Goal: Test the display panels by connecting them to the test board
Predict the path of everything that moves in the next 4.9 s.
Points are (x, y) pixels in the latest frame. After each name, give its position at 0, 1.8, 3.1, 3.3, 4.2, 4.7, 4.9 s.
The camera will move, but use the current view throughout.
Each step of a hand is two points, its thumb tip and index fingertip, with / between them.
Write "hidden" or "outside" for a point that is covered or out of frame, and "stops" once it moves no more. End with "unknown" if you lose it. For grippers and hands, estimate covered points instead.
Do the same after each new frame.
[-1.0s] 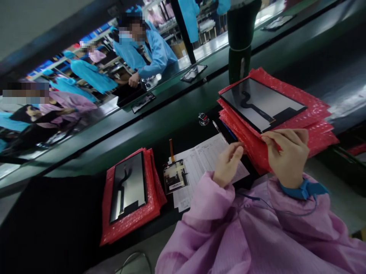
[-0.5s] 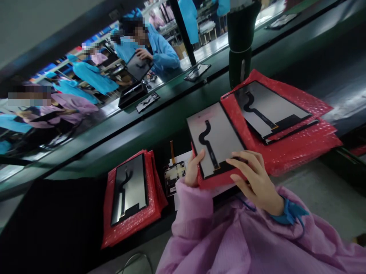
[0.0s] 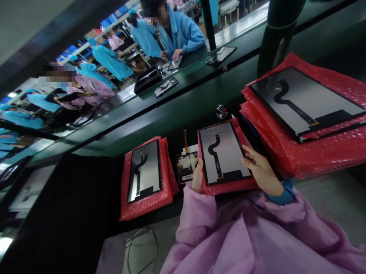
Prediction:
blue pen: (249, 124) (272, 157) outside outside outside (256, 159) (246, 159)
blue pen cap: hidden (211, 176) (213, 175) (212, 175) (210, 178) (231, 179) (229, 175)
left hand: (201, 157)/(214, 155) (210, 177)/(216, 185) (212, 176)/(218, 178) (212, 175)/(217, 178) (212, 178)/(213, 177) (232, 180)/(237, 181) (228, 176)/(236, 174)
right hand: (240, 158)/(240, 145) (251, 155)/(241, 157) unknown

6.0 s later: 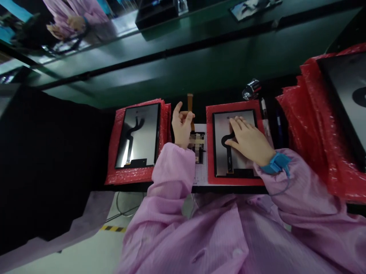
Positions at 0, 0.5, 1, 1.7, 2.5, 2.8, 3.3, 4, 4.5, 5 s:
test board with orange ribbon cable: (197, 147) (198, 147) (198, 147) (198, 152) (197, 155) (197, 155) (197, 155) (197, 155) (197, 156) (191, 146)
left hand: (192, 111)/(185, 104) (192, 112)/(193, 115) (200, 118)/(202, 117) (209, 131)/(205, 137) (211, 137)/(208, 141) (213, 137)/(209, 141) (214, 137)/(209, 142) (216, 139)/(211, 142) (212, 134)/(208, 134) (201, 161)/(202, 152)
right hand: (226, 141)/(230, 120) (224, 145)/(227, 126) (222, 133)/(226, 107) (213, 143)/(218, 146) (216, 140)/(217, 145) (216, 140)/(216, 144) (216, 141)/(215, 145) (216, 141)/(215, 145) (215, 140)/(215, 143) (235, 120)/(227, 120)

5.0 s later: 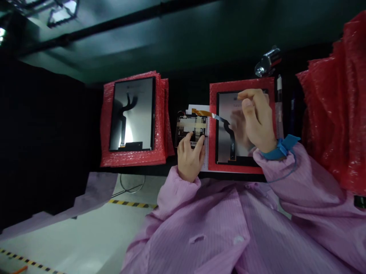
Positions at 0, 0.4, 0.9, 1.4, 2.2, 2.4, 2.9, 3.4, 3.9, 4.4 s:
display panel with black flex cable: (242, 128) (242, 128) (245, 129) (206, 134) (214, 117) (223, 119) (225, 122) (225, 123) stops
test board with orange ribbon cable: (191, 130) (193, 132) (183, 131) stops
clear protective film: hidden hidden hidden hidden hidden hidden hidden hidden (227, 124) (244, 130)
left hand: (202, 147)/(203, 137) (201, 146)/(205, 137) (220, 154)/(223, 144) (182, 112)/(197, 93) (185, 125)/(209, 114) (190, 124)/(218, 120) (192, 127)/(214, 116) unknown
right hand: (247, 100)/(235, 100) (254, 102)/(249, 92) (263, 145)/(272, 129) (221, 170)/(214, 130) (225, 154)/(234, 120) (235, 155)/(263, 113) (208, 150)/(218, 95) (214, 148)/(209, 134) (298, 77)/(295, 72) (287, 178)/(289, 185)

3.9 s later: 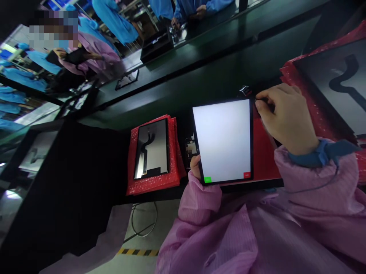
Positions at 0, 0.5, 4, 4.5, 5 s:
display panel with black flex cable: (223, 141) (223, 141) (223, 136) (223, 138) (236, 139)
clear protective film: (224, 140) (238, 142) hidden (225, 137) hidden
left hand: (198, 154)/(205, 152) (199, 156)/(206, 150) (193, 146)/(214, 141) (201, 141)/(221, 138) (224, 141)/(233, 126)
right hand: (257, 103)/(255, 100) (272, 169)/(274, 173) unknown

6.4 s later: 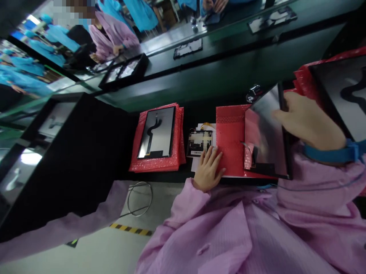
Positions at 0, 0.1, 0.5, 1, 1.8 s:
display panel with black flex cable: (268, 133) (270, 129) (248, 134) (245, 136) (246, 133)
left hand: (224, 169)/(222, 153) (225, 168)/(222, 153) (223, 168)/(220, 150) (212, 126)/(215, 124) (215, 135)/(213, 140)
right hand: (275, 113)/(273, 111) (283, 113)/(283, 112) (256, 121)/(252, 118) (218, 132)/(222, 136) (219, 137)/(222, 140)

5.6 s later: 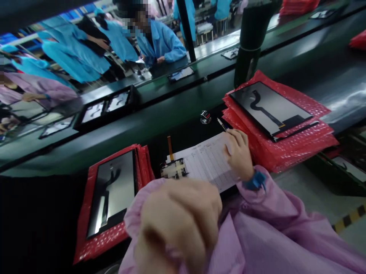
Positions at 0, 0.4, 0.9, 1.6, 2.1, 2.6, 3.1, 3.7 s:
display panel with black flex cable: (271, 108) (271, 108) (265, 109) (252, 126) (200, 142) (202, 158) (206, 157) (206, 156)
red bubble wrap sleeve: (293, 130) (293, 130) (289, 131) (273, 155) (215, 176) (214, 191) (217, 185) (218, 185)
left hand: outside (242, 144)/(245, 148) (252, 139)/(253, 130) (242, 130)/(241, 133) (194, 154)/(190, 152) (186, 174)/(191, 170) (188, 171)/(186, 169) (193, 171)/(187, 167)
right hand: (225, 143)/(220, 132) (285, 138)/(284, 133) (281, 135)/(280, 136) (248, 154)/(246, 156) (248, 164)/(243, 149) (222, 171)/(215, 161) (224, 163)/(217, 155) (223, 163)/(217, 156)

